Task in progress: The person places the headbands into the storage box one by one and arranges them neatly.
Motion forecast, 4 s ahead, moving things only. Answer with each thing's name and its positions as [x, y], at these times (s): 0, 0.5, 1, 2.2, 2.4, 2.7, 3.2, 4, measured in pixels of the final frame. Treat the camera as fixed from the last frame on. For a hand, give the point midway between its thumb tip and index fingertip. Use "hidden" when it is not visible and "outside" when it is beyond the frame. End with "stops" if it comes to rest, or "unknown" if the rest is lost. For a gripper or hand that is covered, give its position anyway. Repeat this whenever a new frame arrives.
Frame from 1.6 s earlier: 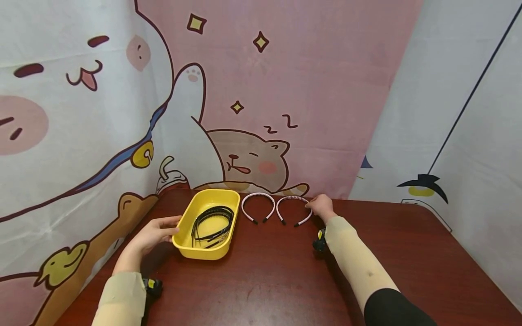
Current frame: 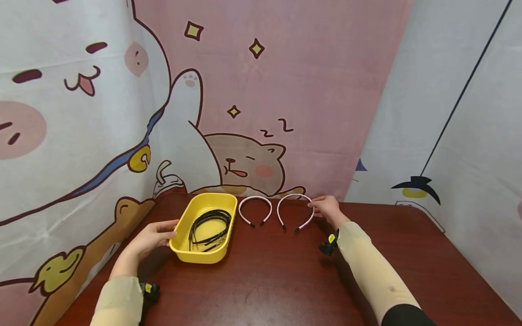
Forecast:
pink toothed headband: [295, 211] [295, 210] [295, 212] [290, 211] [289, 210] [286, 208] [283, 207] [279, 205]
right hand: [316, 204] [317, 204] [317, 205] [311, 204] [310, 203] [308, 202] [305, 200] [301, 198]

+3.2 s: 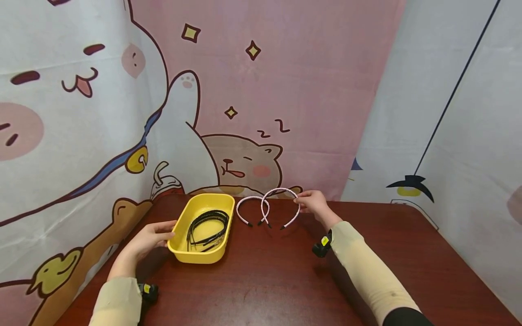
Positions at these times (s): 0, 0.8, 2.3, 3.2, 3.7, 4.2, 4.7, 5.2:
pink toothed headband: [281, 206] [277, 205] [263, 204] [249, 201] [240, 202] [233, 205] [225, 207] [216, 212]
right hand: [302, 199] [298, 197] [285, 195] [271, 192] [262, 193] [255, 194] [246, 196] [237, 200]

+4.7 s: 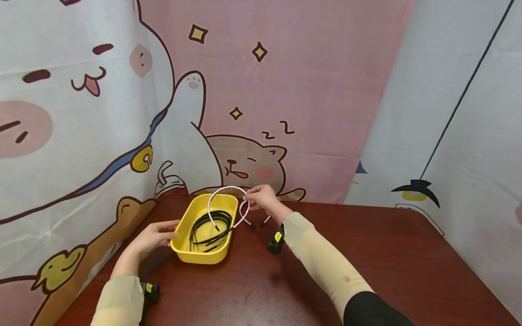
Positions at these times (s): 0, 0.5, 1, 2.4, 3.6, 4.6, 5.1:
pink toothed headband: [228, 207] [219, 213] [212, 217] [212, 225] stops
right hand: [250, 197] [240, 201] [233, 205] [237, 208] [276, 202] [276, 207] [275, 207]

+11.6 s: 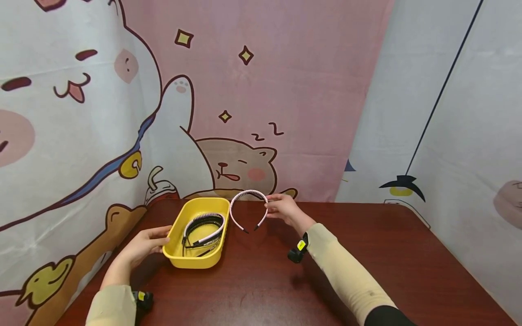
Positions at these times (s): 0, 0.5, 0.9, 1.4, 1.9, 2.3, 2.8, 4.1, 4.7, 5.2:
pink toothed headband: [249, 210] [242, 208] [239, 208] [231, 208] [225, 209] [221, 211] [215, 214] [204, 219] stops
right hand: [271, 203] [264, 200] [261, 200] [254, 200] [248, 200] [243, 202] [237, 205] [226, 211] stops

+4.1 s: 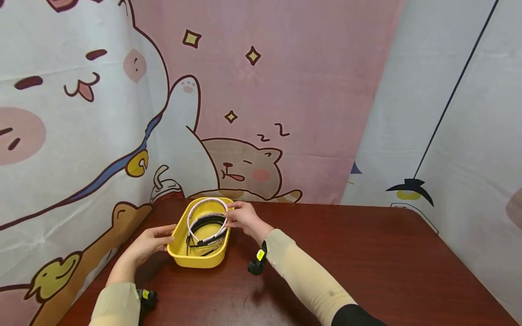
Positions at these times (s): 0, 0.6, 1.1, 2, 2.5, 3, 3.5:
right hand: [230, 211] [230, 212] [230, 212] [226, 213] [227, 216] [236, 217] [260, 222]

